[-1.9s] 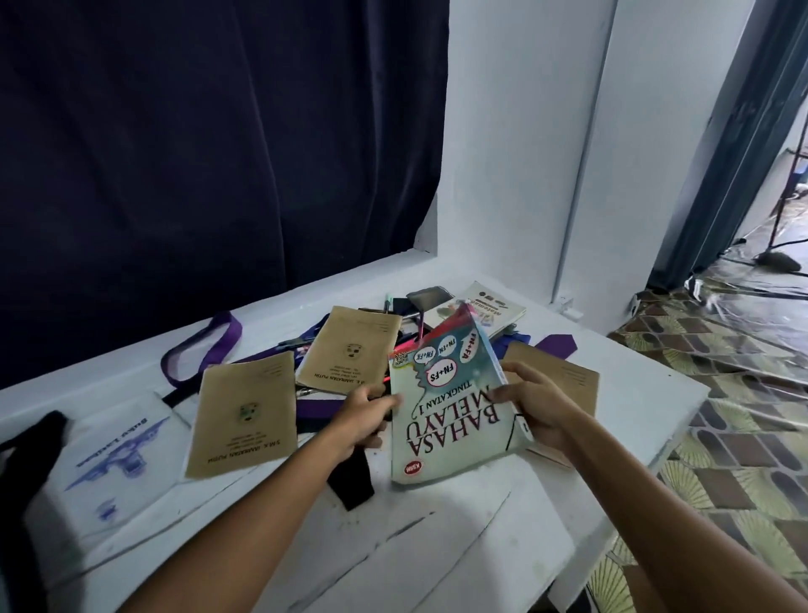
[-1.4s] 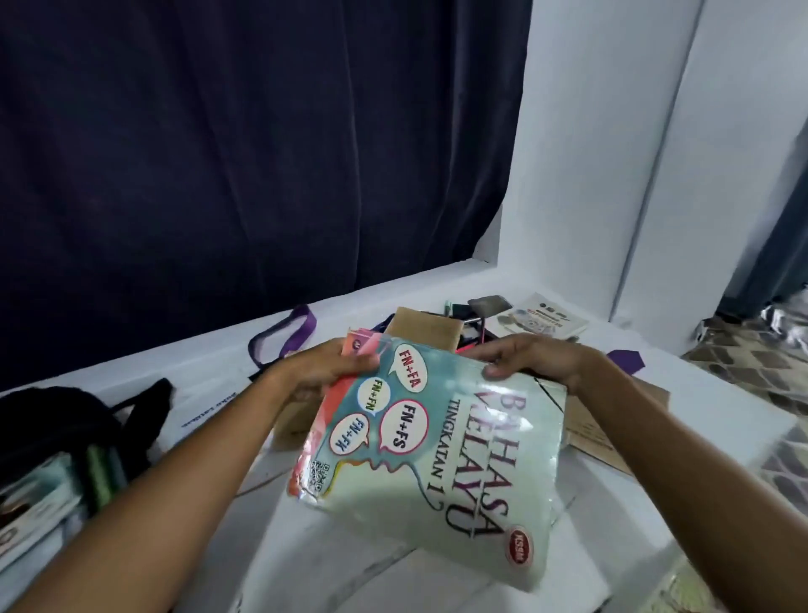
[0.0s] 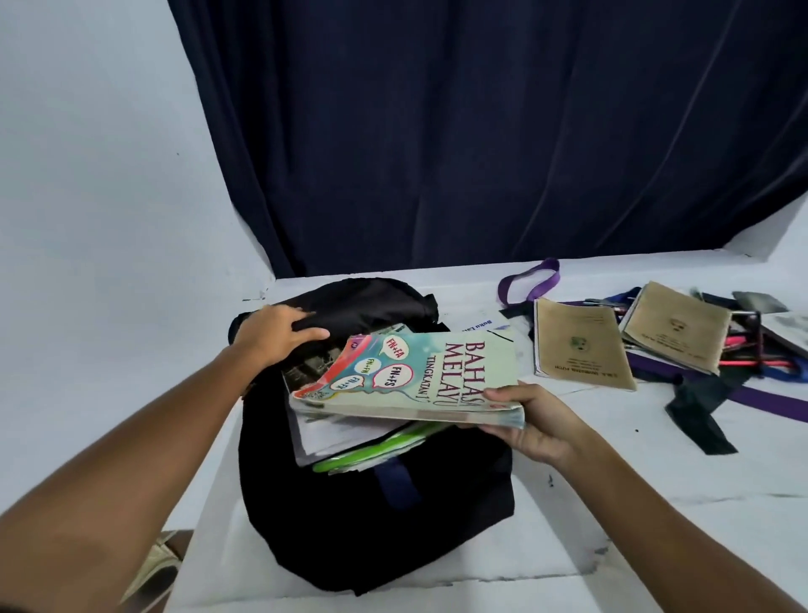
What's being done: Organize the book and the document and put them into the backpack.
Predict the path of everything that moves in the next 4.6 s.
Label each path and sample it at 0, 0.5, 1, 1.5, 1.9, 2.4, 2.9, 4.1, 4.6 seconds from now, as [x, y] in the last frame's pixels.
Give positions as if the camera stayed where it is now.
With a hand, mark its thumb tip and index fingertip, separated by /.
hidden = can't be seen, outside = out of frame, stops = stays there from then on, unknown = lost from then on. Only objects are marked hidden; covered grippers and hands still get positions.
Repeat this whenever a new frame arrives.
Bahasa Melayu textbook: [410, 375] [370, 347] [355, 347] [355, 366] stops
brown exercise book: [581, 344] [581, 344] [581, 344] [581, 344] [581, 344] [591, 340] [601, 367] [619, 457] [619, 457]
black backpack: [372, 442] [381, 440] [379, 438] [355, 436] [331, 403] stops
left hand: [329, 331]/[311, 317] [325, 292]/[294, 313] [324, 298]/[288, 315] [385, 302]/[375, 297] [549, 329]/[542, 333] [552, 327]/[547, 350] [564, 324]/[544, 291] [681, 349]/[650, 318] [689, 342]/[661, 331]
right hand: [483, 406]/[454, 384] [387, 352]/[361, 353] [350, 353]/[334, 352] [427, 363]/[411, 370] [625, 353]/[616, 352] [629, 362]/[625, 362] [653, 361]/[626, 346] [727, 356]/[715, 358] [707, 349]/[701, 342]

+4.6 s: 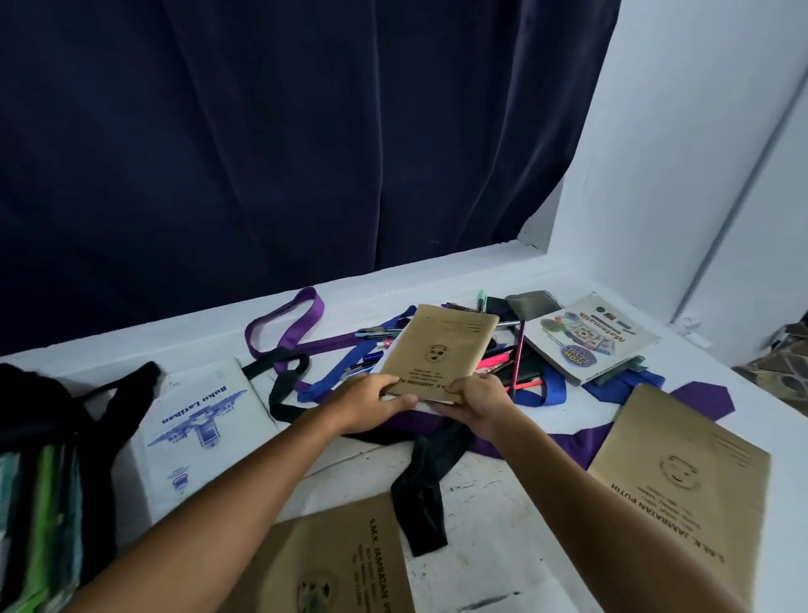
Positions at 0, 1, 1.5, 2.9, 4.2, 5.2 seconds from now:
brown exercise book: [438, 351] [313, 590] [303, 604] [327, 546] hidden hidden
brown exercise book: [682, 478] [682, 478] [682, 478] [710, 466] [299, 608] outside
left hand: [416, 393]/[404, 374] [232, 549]/[237, 522] [246, 546]/[250, 516] [649, 478]/[629, 469] [251, 555]/[238, 486] [293, 587]/[290, 537]
right hand: [448, 389]/[447, 380] [372, 504]/[331, 499] [345, 513]/[330, 488] [753, 491]/[767, 469] [327, 516]/[321, 505] [398, 437]/[381, 453]

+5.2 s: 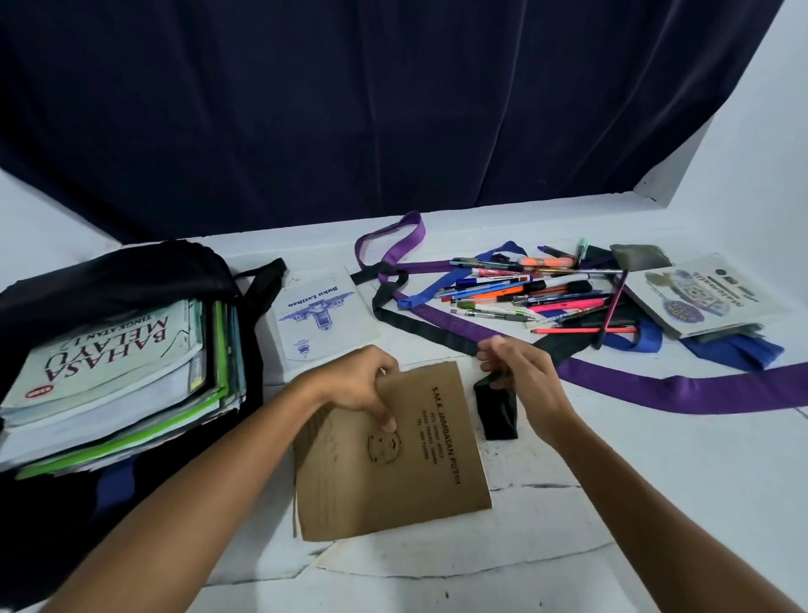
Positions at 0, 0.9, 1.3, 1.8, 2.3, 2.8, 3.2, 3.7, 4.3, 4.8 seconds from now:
brown exercise book: [389, 451] [371, 393] [375, 396] [377, 386] [389, 347] [372, 338] [350, 473] [178, 439] [44, 372] [51, 362]
left hand: [393, 431]/[393, 397] [355, 379]/[337, 344] [368, 420]/[355, 379] [361, 408]/[354, 385] [281, 370]/[331, 370] [324, 368]/[321, 342] [296, 430]/[299, 396] outside/[80, 381] [6, 394]/[34, 388] [15, 398]/[36, 388]
right hand: [494, 337]/[476, 349] [402, 377]/[399, 337] [395, 407]/[392, 357] [397, 409]/[397, 372] [405, 394]/[401, 360] [513, 285]/[439, 284] [440, 331]/[385, 391] [280, 467]/[241, 426] [90, 384]/[92, 377] outside

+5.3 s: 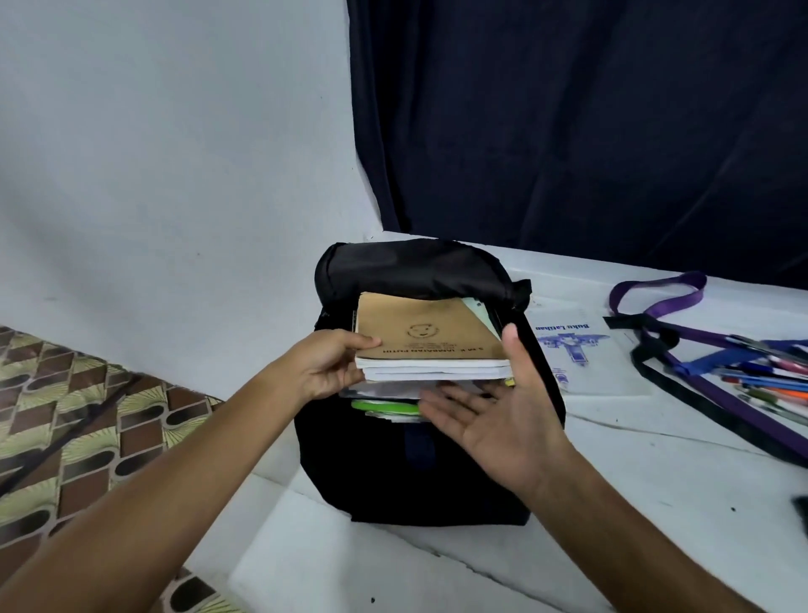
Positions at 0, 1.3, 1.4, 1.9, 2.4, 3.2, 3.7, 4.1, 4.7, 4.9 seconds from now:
brown exercise book: [427, 334] [423, 319] [421, 314] [415, 297] [406, 304] [392, 316] [392, 316] [392, 316] [392, 316] hidden
white Buku Latihan exercise book: [578, 350] [578, 350] [578, 350] [578, 350] [578, 347] [577, 341] [604, 292] [483, 278] [427, 301] [413, 288]
black backpack: [427, 386] [426, 392] [426, 392] [423, 389] [420, 382] [407, 366] [416, 379] [415, 387] [429, 388] [428, 385]
left hand: [380, 347]/[387, 344] [423, 242]/[392, 250] [427, 239]/[394, 248] [425, 240]/[392, 249] [485, 283]/[482, 271] [627, 422]/[580, 391] [523, 290]/[498, 248] [409, 282]/[400, 260] [418, 232]/[387, 241] [420, 228]/[382, 234]
right hand: [496, 327]/[450, 358] [416, 328]/[412, 331] [413, 323]/[415, 328] [405, 300]/[406, 303] [530, 317]/[517, 323] [622, 355]/[618, 357] [655, 320]/[647, 286] [573, 305]/[553, 280] [488, 326]/[476, 311] [452, 313]/[449, 300]

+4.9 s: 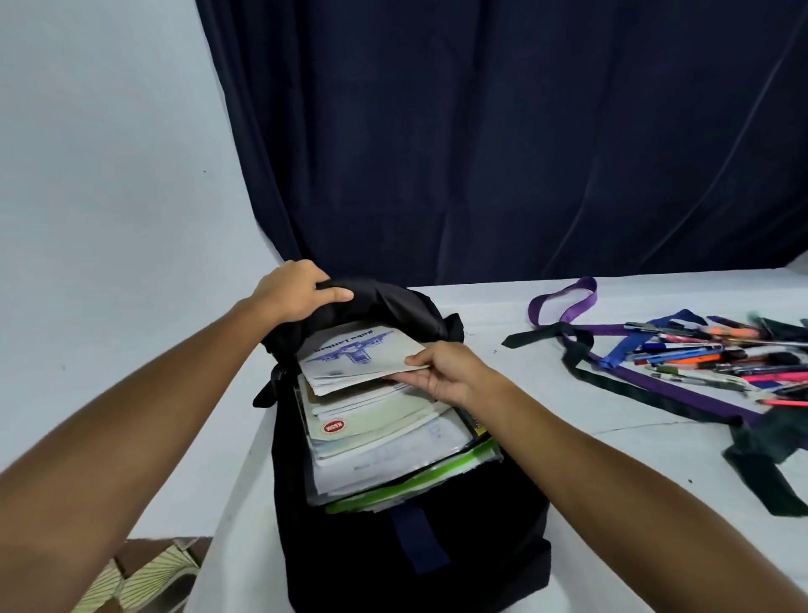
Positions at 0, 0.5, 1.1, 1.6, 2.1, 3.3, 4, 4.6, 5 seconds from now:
white Buku Latihan exercise book: [357, 354] [347, 362] [353, 370] stops
left hand: [351, 291]/[310, 304] [350, 291]/[308, 299] [359, 328]/[333, 329] [529, 344]/[524, 323] outside/[807, 351] outside outside outside outside
right hand: [406, 371]/[397, 357] [377, 344]/[387, 336] [347, 380]/[348, 389] [614, 371]/[600, 363] outside outside outside outside outside

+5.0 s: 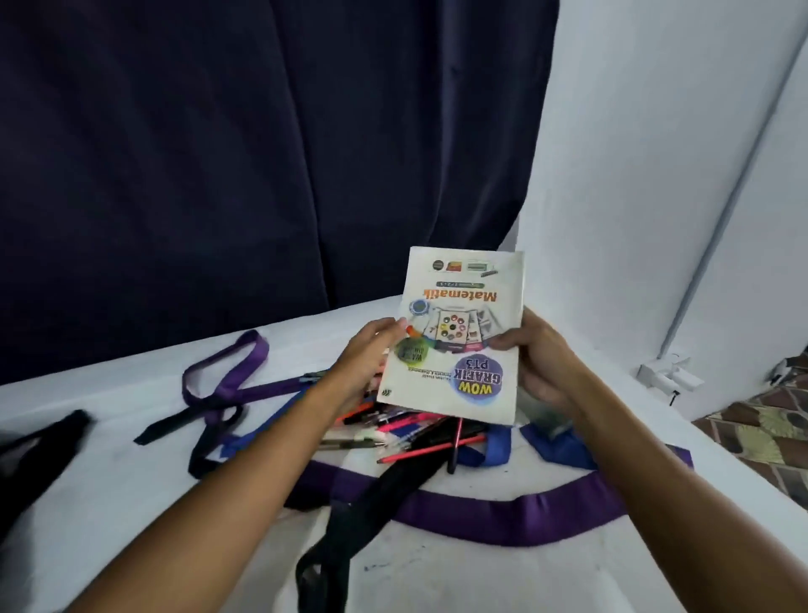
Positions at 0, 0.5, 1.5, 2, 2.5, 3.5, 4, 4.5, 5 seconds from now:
Matematik book: [454, 332] [124, 434] outside outside outside outside outside outside outside
black backpack: [35, 468] [35, 468] [35, 468] [35, 468] outside outside outside outside outside
left hand: [408, 320]/[413, 329] [13, 482]/[31, 431] outside outside outside outside outside outside outside
right hand: [486, 352]/[472, 308] [104, 452]/[83, 409] outside outside outside outside outside outside outside

